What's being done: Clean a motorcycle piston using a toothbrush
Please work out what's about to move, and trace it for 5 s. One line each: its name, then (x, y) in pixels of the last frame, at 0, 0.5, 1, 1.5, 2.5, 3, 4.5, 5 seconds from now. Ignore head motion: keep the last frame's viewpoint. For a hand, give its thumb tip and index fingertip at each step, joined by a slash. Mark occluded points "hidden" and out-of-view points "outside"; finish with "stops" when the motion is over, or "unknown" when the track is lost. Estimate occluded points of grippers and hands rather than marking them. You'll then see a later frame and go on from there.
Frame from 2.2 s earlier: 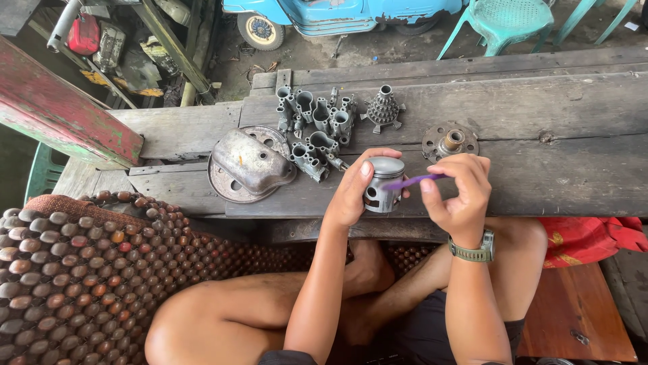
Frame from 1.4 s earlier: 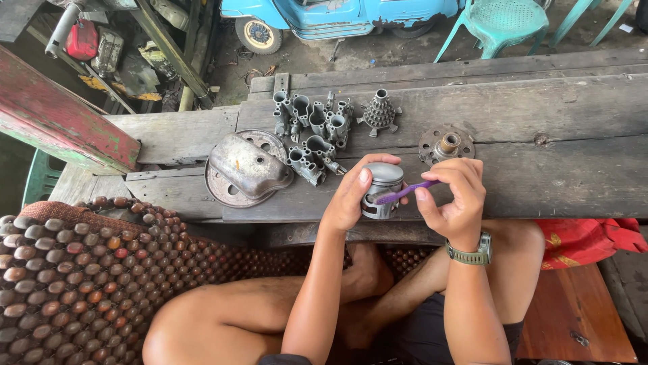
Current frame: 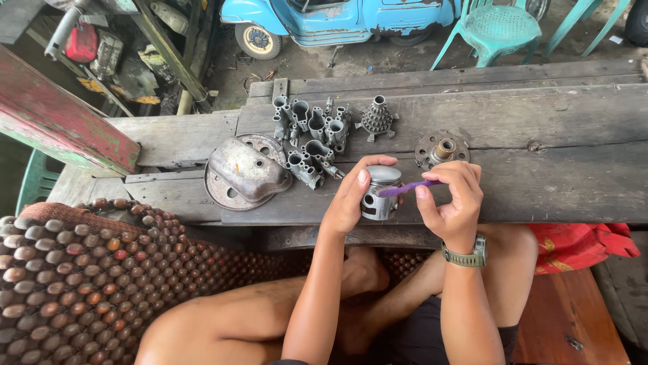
silver metal piston: (381, 193) (382, 194) (381, 193) (379, 197) (409, 182) (423, 177) (425, 179) (392, 175)
purple toothbrush: (411, 187) (413, 187) (411, 188) (407, 195) (436, 202) (451, 204) (452, 204) (407, 205)
left hand: (370, 175)/(398, 162) (371, 176)/(399, 163) (369, 177)/(398, 163) (369, 184)/(398, 169) (409, 187)/(390, 150) (468, 285)/(440, 207) (341, 187)/(343, 154) (382, 182)/(387, 153)
right hand: (420, 183)/(425, 179) (422, 182)/(427, 178) (419, 185)/(424, 180) (415, 190)/(420, 184) (397, 201)/(420, 172) (406, 197)/(432, 172) (411, 196)/(434, 171) (384, 208)/(405, 169)

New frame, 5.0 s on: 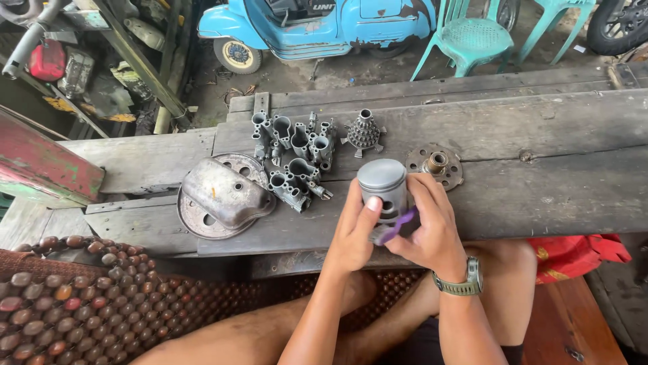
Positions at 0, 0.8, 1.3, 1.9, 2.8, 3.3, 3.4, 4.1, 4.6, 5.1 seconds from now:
silver metal piston: (384, 190) (359, 197) (356, 196) (355, 201) (356, 203) (358, 200) stops
purple toothbrush: (402, 222) (402, 193) (391, 195) (393, 196) (398, 198) (394, 202) (399, 196) (399, 202) (405, 201) (408, 196)
left hand: (373, 197)/(377, 165) (346, 188)/(362, 165) (333, 180)/(356, 164) (340, 185)/(358, 164) (333, 183)/(359, 167) (330, 186)/(356, 165) (334, 191)/(356, 167) (359, 206)/(352, 161) (357, 207)/(354, 159) (352, 204)/(354, 160)
right hand: (377, 227)/(398, 182) (413, 195)/(413, 190) (403, 197)/(404, 193) (406, 198)/(407, 195) (408, 200)/(410, 196) (402, 203)/(407, 198) (408, 199)/(413, 195) (408, 202)/(412, 199) (413, 201)/(417, 198) (417, 199)/(421, 196)

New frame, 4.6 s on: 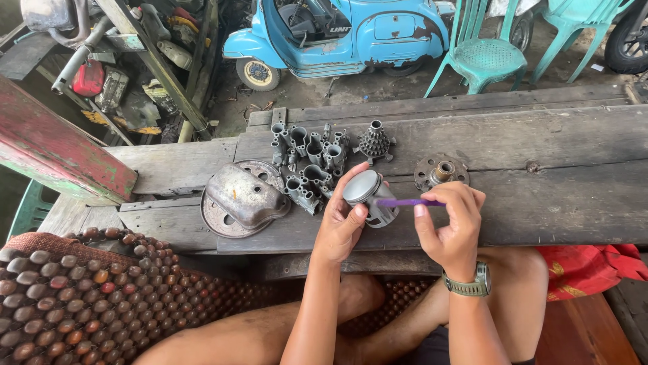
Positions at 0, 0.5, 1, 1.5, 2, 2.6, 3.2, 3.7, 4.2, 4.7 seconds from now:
silver metal piston: (371, 199) (371, 200) (368, 202) (364, 201) (358, 198) (357, 198) (358, 197) (358, 198) (357, 198) (369, 193)
purple toothbrush: (411, 203) (414, 198) (409, 206) (407, 209) (403, 208) (403, 207) (404, 205) (400, 210) (400, 213) (406, 201)
left hand: (366, 207)/(365, 165) (361, 204)/(364, 165) (356, 204)/(364, 166) (346, 199)/(362, 167) (337, 191)/(351, 162) (336, 189)/(350, 162) (337, 189)/(350, 161) (337, 188)/(351, 162) (339, 188)/(351, 162) (360, 182)/(371, 158)
right hand: (418, 203)/(423, 200) (423, 201)/(427, 199) (417, 208)/(421, 203) (414, 210)/(419, 204) (412, 208)/(416, 204) (411, 206)/(417, 204) (412, 204)/(417, 203) (409, 211)/(415, 207) (407, 212)/(413, 209) (417, 205)/(422, 202)

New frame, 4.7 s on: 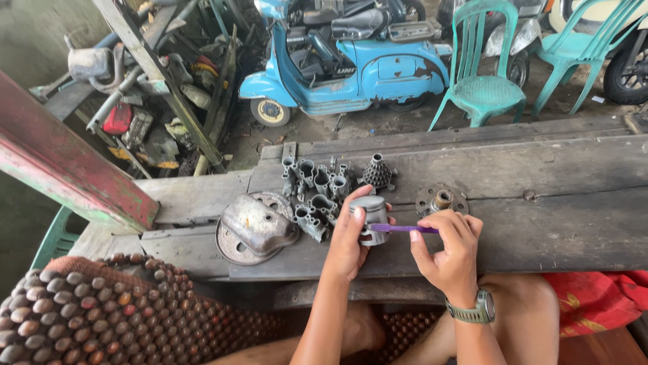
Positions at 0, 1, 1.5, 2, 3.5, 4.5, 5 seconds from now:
silver metal piston: (371, 221) (372, 226) (375, 233) stops
purple toothbrush: (405, 228) (407, 234) (408, 239) (402, 252) (403, 251) (408, 237) (404, 244)
left hand: (361, 210)/(372, 189) (351, 210)/(374, 196) (348, 223)/(373, 201) stops
right hand: (416, 232)/(420, 228) (413, 233)/(421, 233) (412, 238)/(423, 235) (407, 247)/(417, 240) (410, 248)/(419, 241) (414, 236)/(422, 233) (410, 243)/(419, 238)

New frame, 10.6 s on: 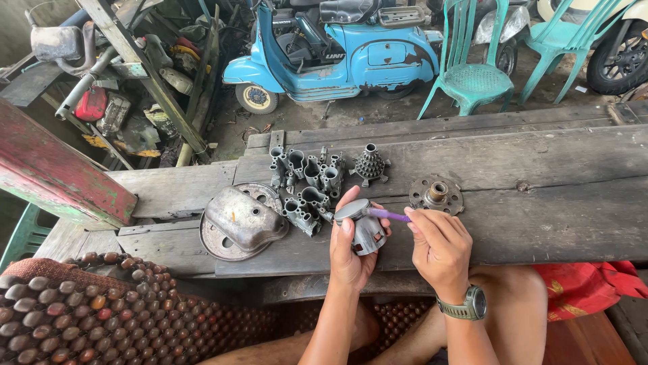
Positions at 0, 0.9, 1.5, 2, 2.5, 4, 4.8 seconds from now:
left hand: (346, 221)/(356, 190) (344, 214)/(361, 192) (353, 219)/(361, 193) (346, 214)/(368, 188) stops

